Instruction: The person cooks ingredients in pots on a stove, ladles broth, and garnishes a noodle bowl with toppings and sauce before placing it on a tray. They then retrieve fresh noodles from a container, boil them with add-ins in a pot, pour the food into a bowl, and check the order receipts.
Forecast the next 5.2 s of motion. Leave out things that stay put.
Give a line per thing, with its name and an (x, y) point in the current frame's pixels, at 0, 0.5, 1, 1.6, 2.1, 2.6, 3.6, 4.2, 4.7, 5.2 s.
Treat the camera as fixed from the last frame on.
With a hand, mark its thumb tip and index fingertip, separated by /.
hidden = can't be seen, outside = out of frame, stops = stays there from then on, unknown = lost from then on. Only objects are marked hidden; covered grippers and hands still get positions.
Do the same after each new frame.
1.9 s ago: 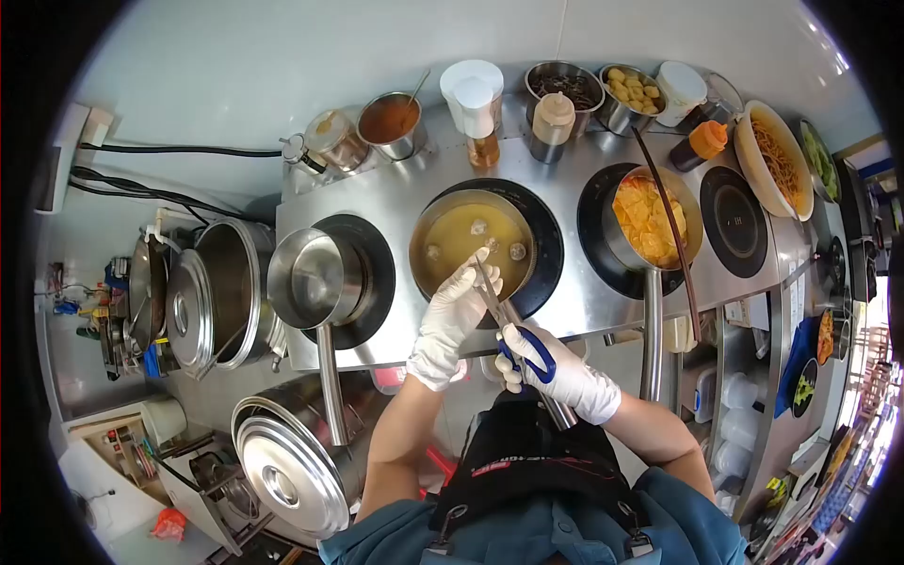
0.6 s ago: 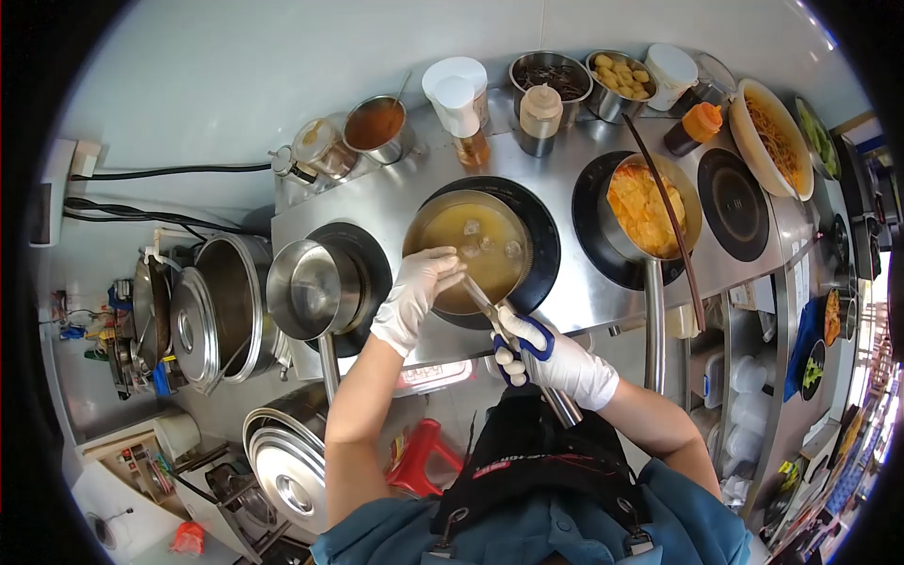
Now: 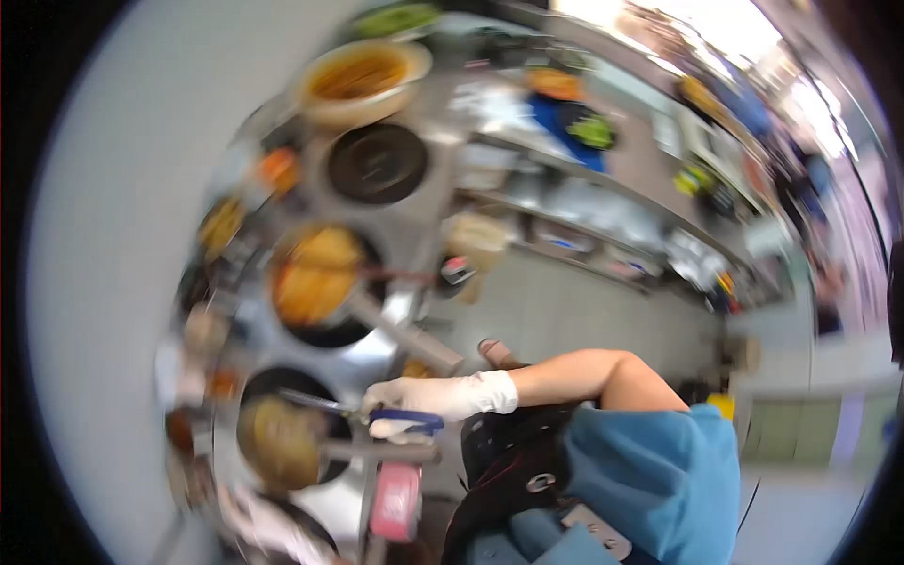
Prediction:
blue-handled kitchen scissors: (364, 415) (666, 197) hidden hidden hidden hidden hidden hidden hidden hidden
pair of long brown chopsticks: (353, 271) (353, 271) (353, 271) (353, 271) (334, 262) (347, 337) (276, 473) outside outside outside
left hand: (236, 484)/(222, 478) (557, 259)/(539, 254) (607, 249)/(605, 237) (508, 436)/(494, 441) (378, 450)/(383, 445) (379, 456)/(380, 455) (357, 520)/(345, 509) outside outside outside
right hand: (376, 424)/(378, 422) (670, 186)/(672, 195) (684, 173)/(685, 178) (553, 168)/(543, 160) (377, 283)/(351, 278) (345, 363)/(325, 367) (277, 485)/(282, 494) outside outside outside

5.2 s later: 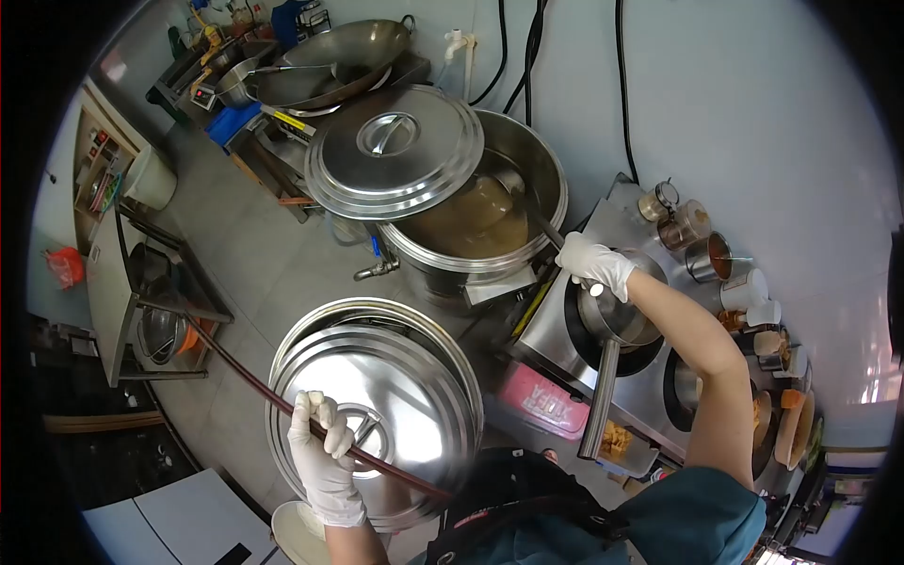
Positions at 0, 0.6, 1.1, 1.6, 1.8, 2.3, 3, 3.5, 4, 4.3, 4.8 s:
pair of long brown chopsticks: (314, 427) (306, 412) (359, 440) (479, 515) (557, 526) (629, 533) (640, 523) (567, 512) (438, 470) (373, 420) (334, 389)
long steel ladle: (544, 226) (511, 216) (585, 261) (762, 445) (786, 491) (783, 507) (783, 503) (792, 475) (681, 326) (534, 233) (497, 218)
left hand: (295, 398)/(314, 401) (293, 389)/(308, 390) (336, 398)/(355, 401) (445, 470)/(470, 471) (533, 482)/(552, 485) (610, 487)/(624, 489) (635, 479)/(634, 468) (550, 468)/(562, 454) (426, 423)/(449, 406) (375, 391)/(397, 379) (343, 374)/(365, 368)
right hand: (560, 265)/(568, 268) (528, 236)/(531, 240) (614, 283)/(618, 294) (761, 478)/(742, 466) (773, 531)/(765, 519) (760, 550)/(759, 537) (761, 548)/(759, 537) (781, 530)/(775, 512) (695, 357)/(693, 371) (543, 263)/(547, 271) (506, 232)/(507, 237)

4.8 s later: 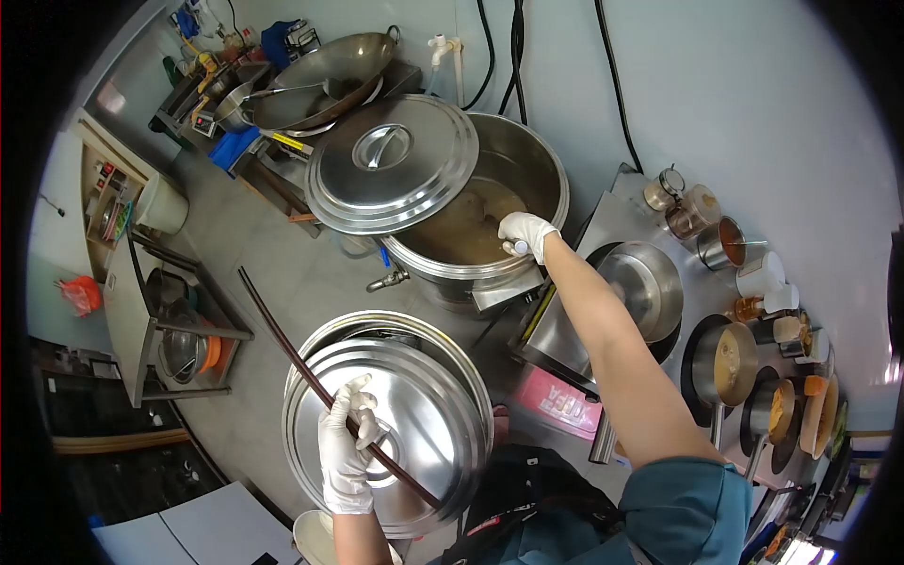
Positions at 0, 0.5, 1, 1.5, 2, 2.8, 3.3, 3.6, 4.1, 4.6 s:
pair of long brown chopsticks: (331, 404) (349, 398) (395, 435) (550, 396) (551, 397) (553, 399) (452, 413) (445, 464) (727, 514) (765, 541)
long steel ladle: (494, 222) (543, 232) (662, 315) (760, 431) (773, 450) (741, 408) (717, 366) (579, 250) hidden hidden
left hand: (343, 389)/(365, 382) (366, 389)/(388, 382) (411, 418)/(436, 411) (580, 429)/(565, 410) (619, 444)/(619, 431) (584, 419)/(571, 399) (466, 394)/(472, 372) (435, 417)/(439, 385) (748, 451)/(754, 419) (766, 521)/(765, 511)
right hand: (506, 235)/(506, 240) (567, 246)/(577, 252) (709, 365)/(693, 363) (774, 507)/(767, 490) (769, 527)/(766, 503) (722, 522)/(747, 486) (735, 458)/(727, 416) (572, 286)/(568, 290) (705, 522)/(756, 460) (776, 550)/(781, 543)

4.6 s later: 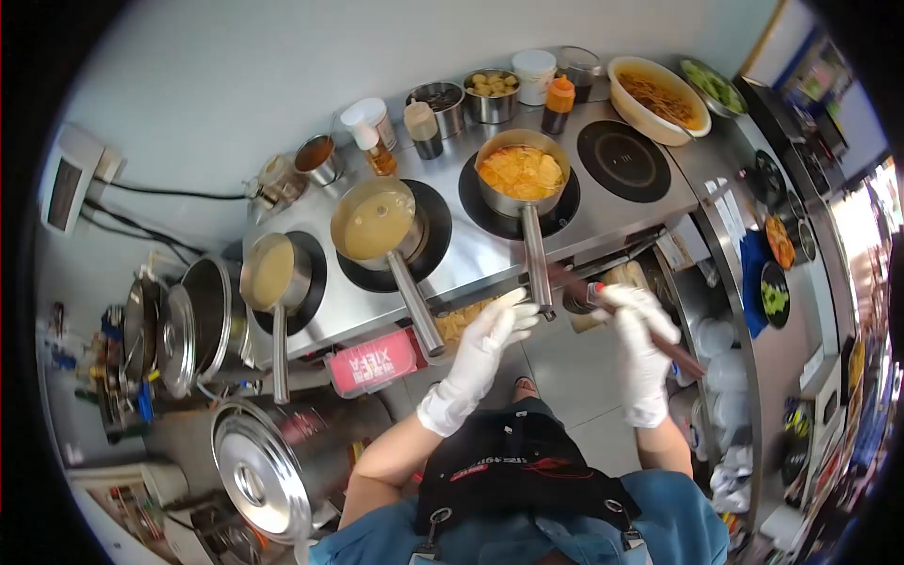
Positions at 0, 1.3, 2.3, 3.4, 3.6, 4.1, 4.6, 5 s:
pair of long brown chopsticks: (614, 308) (643, 200) hidden (600, 189) stops
left hand: (492, 308)/(506, 291) (501, 274)/(496, 268) (575, 259)/(570, 261) (761, 236)/(755, 236) (767, 237)/(763, 237) (767, 236)/(767, 234) stops
right hand: (613, 316)/(605, 299) (675, 198)/(666, 193) (571, 203)/(565, 197) (821, 263)/(821, 266) (820, 246)/(819, 247) (823, 240)/(821, 237) (818, 246)/(817, 241) (817, 248)/(816, 246)

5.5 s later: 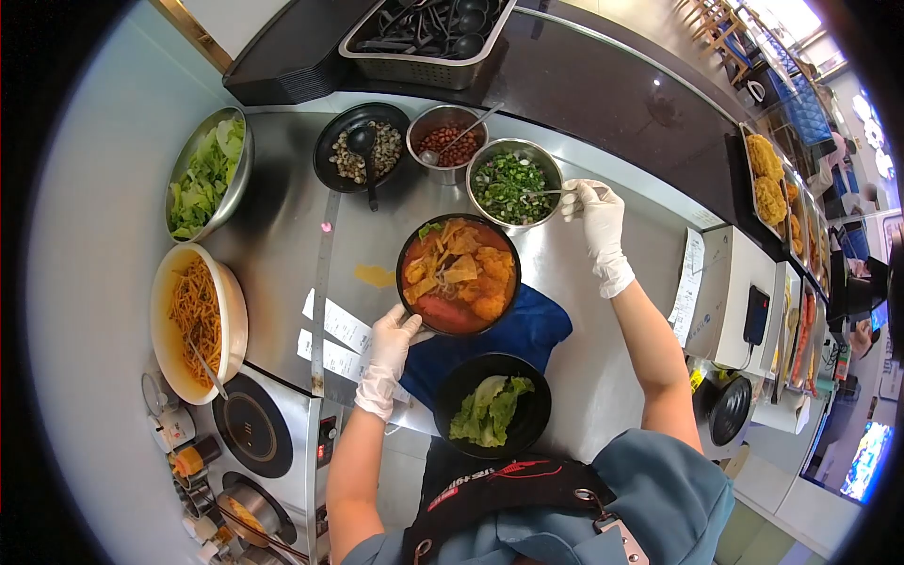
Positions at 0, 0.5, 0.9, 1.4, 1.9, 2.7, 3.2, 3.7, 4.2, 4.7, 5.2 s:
metal scallion spoon: (544, 192) (515, 220) (525, 211) (535, 201) (523, 187) stops
metal peanut spoon: (463, 134) (463, 134) (463, 134) (463, 134) (463, 134) (463, 134) (456, 130) (463, 143) (481, 138) (472, 274) (441, 142)
right hand: (580, 183)/(569, 188) (570, 215)/(557, 217) (527, 260)/(514, 247) (563, 195)/(554, 199) (588, 208)/(577, 211) (558, 122)/(570, 116) (479, 103)/(482, 113) (486, 125)/(478, 133) (532, 107)/(520, 118) (505, 295)/(491, 288) (434, 133)/(432, 100)

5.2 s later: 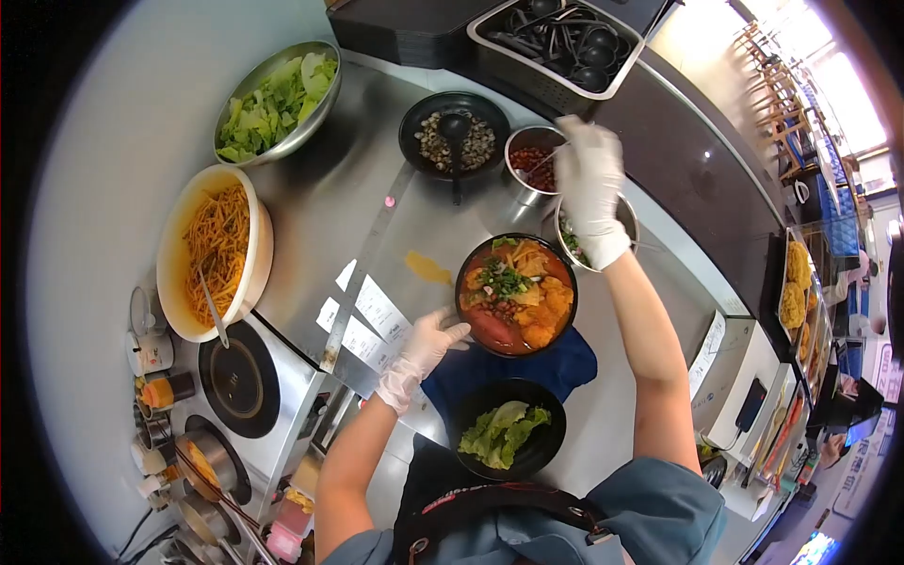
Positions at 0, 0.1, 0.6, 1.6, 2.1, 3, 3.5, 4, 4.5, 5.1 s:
metal peanut spoon: (542, 162) (562, 148) (562, 148) (562, 148) (562, 148) (562, 148) (562, 148) (562, 148) (562, 148) hidden
black plastic soup spoon: (455, 145) (455, 145) (473, 123) (471, 155) (531, 206) (460, 137) (460, 137) (460, 137) hidden hidden
black serving tray: (403, 17) (403, 17) (403, 17) (403, 17) (403, 17) (403, 17) outside outside (776, 251) (771, 233)
left hand: (467, 325)/(466, 307) (467, 326)/(466, 308) (418, 185)/(414, 179) (422, 176)/(417, 162) (398, 233)/(399, 218) (430, 53)/(426, 52) (465, 21)/(460, 26) outside (691, 218)/(693, 219) (675, 201)/(666, 190)
right hand: (552, 154)/(565, 123) (484, 193)/(477, 165) (492, 150)/(487, 130) (499, 149)/(493, 150) (591, 234)/(580, 222) (514, 198)/(520, 179) (657, 364)/(662, 352) (695, 441)/(699, 437) (720, 444)/(727, 438) (690, 404)/(684, 394)

